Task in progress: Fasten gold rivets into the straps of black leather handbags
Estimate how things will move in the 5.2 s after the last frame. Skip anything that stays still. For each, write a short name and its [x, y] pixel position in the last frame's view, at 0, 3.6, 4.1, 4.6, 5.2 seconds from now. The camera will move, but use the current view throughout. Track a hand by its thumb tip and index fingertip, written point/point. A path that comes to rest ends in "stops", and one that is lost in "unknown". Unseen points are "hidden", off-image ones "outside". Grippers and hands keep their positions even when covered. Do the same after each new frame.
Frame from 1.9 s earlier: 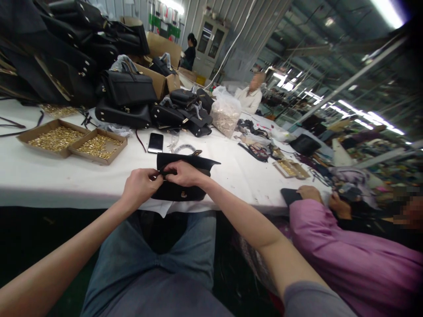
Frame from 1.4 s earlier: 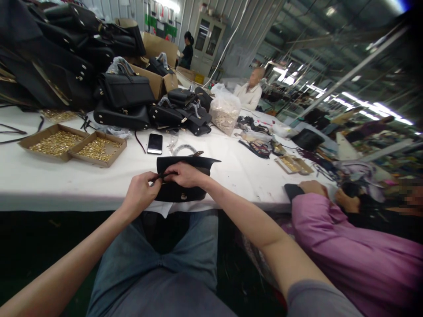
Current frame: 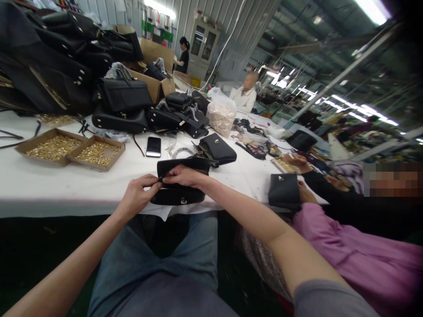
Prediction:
right hand: [162, 182]/[162, 184] [28, 140]/[27, 140] [6, 133]/outside unknown

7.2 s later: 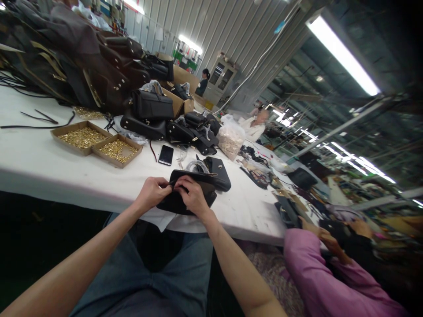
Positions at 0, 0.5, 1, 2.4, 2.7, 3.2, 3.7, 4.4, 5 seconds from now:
left hand: [171, 187]/[171, 191] [171, 188]/[170, 192] [171, 189]/[169, 194] [169, 190]/[169, 197] [169, 190]/[170, 196] [169, 189]/[169, 196] [169, 189]/[169, 196] [171, 188]/[172, 193] [168, 195]/[170, 190]

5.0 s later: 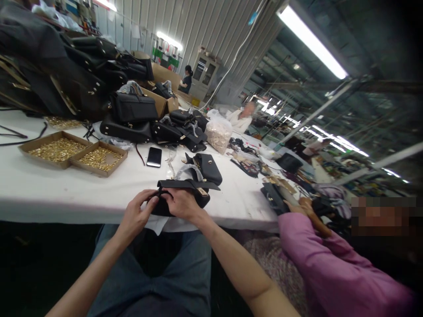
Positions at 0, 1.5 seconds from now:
left hand: [157, 198]/[159, 193] [158, 207]/[156, 194]
right hand: [163, 194]/[161, 190] [203, 197]/[201, 194]

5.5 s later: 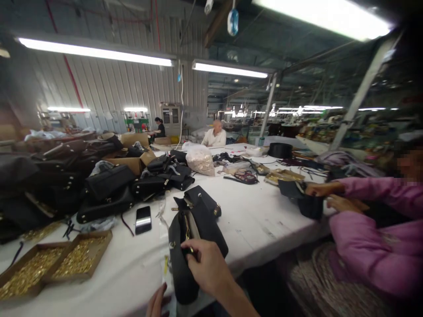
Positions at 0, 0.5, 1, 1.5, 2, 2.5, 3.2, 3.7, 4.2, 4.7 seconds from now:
black leather handbag with gold clasp: [188, 251] [168, 264] [155, 270] [154, 268] [150, 275] [157, 274] [164, 281] [169, 279] [169, 283] [167, 287]
right hand: [191, 257]/[181, 247] [135, 287]/[142, 290] [143, 278]/[126, 285] [143, 260]/[142, 258] [159, 262]/[159, 262] [153, 268]/[151, 270] [150, 262]/[145, 263] [146, 265]/[141, 266] [147, 279]/[137, 280] [145, 274]/[134, 278]

